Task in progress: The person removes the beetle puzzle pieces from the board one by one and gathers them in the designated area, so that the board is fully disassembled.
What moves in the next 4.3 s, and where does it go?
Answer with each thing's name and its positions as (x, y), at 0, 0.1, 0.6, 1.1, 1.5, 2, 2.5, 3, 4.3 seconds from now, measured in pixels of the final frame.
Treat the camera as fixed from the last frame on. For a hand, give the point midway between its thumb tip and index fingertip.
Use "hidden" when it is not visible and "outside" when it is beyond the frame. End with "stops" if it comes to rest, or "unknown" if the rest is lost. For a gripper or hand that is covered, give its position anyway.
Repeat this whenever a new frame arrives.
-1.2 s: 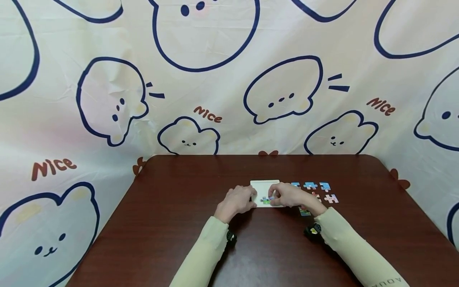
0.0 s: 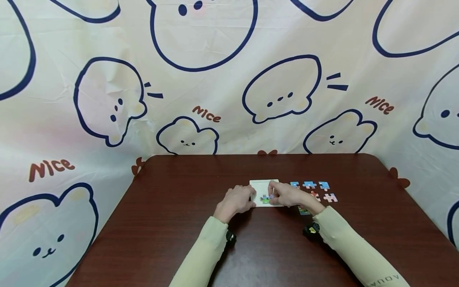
green puzzle piece: (265, 199) (265, 199) (268, 198) (271, 197) (287, 197) (304, 205) (316, 209) stops
right hand: (265, 199) (265, 199) (266, 197) (270, 195) (286, 195) (302, 200) (313, 203) (315, 207) (305, 200)

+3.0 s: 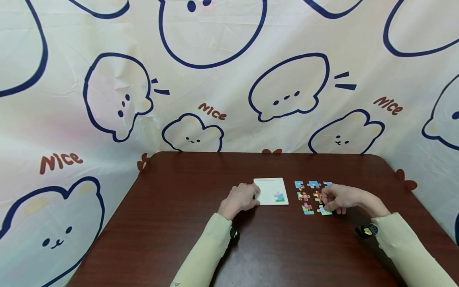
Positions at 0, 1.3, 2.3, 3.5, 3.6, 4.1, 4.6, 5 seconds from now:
blue and green corner puzzle piece: (279, 197) (279, 197) (279, 197) (280, 197) (280, 197) (281, 197) (282, 194) (300, 192)
right hand: (320, 207) (310, 199) (280, 195) (276, 197) (277, 197) (277, 196) (281, 193) (299, 191)

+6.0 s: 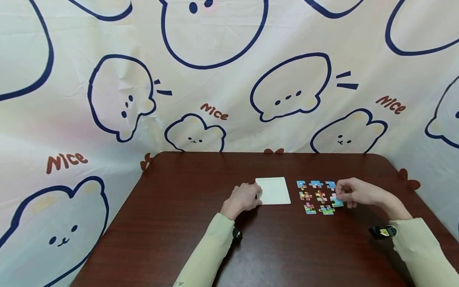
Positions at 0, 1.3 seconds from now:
blue and green corner puzzle piece: (337, 203) (344, 210)

